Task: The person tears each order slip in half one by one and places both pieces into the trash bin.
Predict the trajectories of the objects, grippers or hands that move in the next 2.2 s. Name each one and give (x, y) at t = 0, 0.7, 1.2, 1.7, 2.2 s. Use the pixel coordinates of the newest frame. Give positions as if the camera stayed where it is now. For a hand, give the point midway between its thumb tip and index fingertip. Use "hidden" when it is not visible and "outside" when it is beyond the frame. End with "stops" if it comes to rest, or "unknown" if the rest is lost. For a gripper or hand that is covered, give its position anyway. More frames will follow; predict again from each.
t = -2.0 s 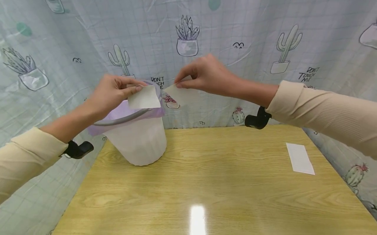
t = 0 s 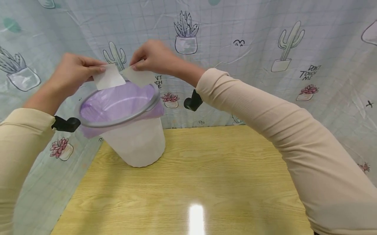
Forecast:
torn half of white paper slip: (138, 76) (131, 74) (129, 74) (126, 73) hidden
left hand: (107, 68) (107, 66) (104, 66) (99, 67) (98, 67)
right hand: (129, 68) (122, 64) (122, 63) (122, 62) (122, 66)

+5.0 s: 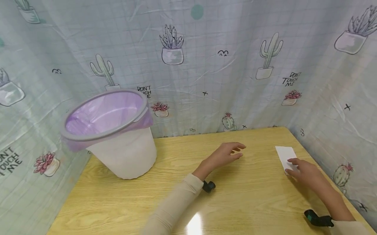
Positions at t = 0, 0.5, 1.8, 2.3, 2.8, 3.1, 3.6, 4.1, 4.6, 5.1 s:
white paper order slip: (287, 159) (283, 167) (284, 166) (281, 163) (275, 160) (270, 155) (259, 150) (253, 144) (243, 138) (232, 124)
left hand: (244, 152) (281, 167) (278, 162) (277, 155) (273, 150) (267, 144) (254, 138) (245, 135) (229, 129) (212, 113)
right hand: (287, 166) (285, 175) (286, 164) (284, 158) (279, 153) (274, 146) (264, 139) (260, 135) (260, 127) (252, 111)

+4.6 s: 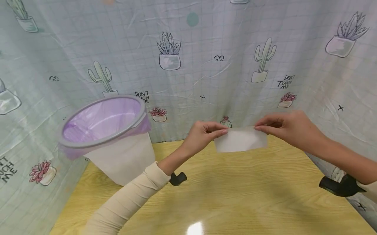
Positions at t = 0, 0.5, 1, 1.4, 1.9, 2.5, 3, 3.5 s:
white paper order slip: (241, 140) (229, 126) (245, 108) (232, 98) (214, 94) (198, 89) (182, 85) (173, 84)
torn half of white paper slip: hidden hidden (193, 120) (175, 108) (151, 97) (135, 91) (124, 88) (119, 89)
left hand: (227, 131) (210, 117) (189, 110) (174, 98) (148, 87) (134, 80) (122, 77) (116, 78)
right hand: (256, 129) (248, 113) (251, 98) (238, 88) (217, 83) (199, 77) (185, 74) (174, 72)

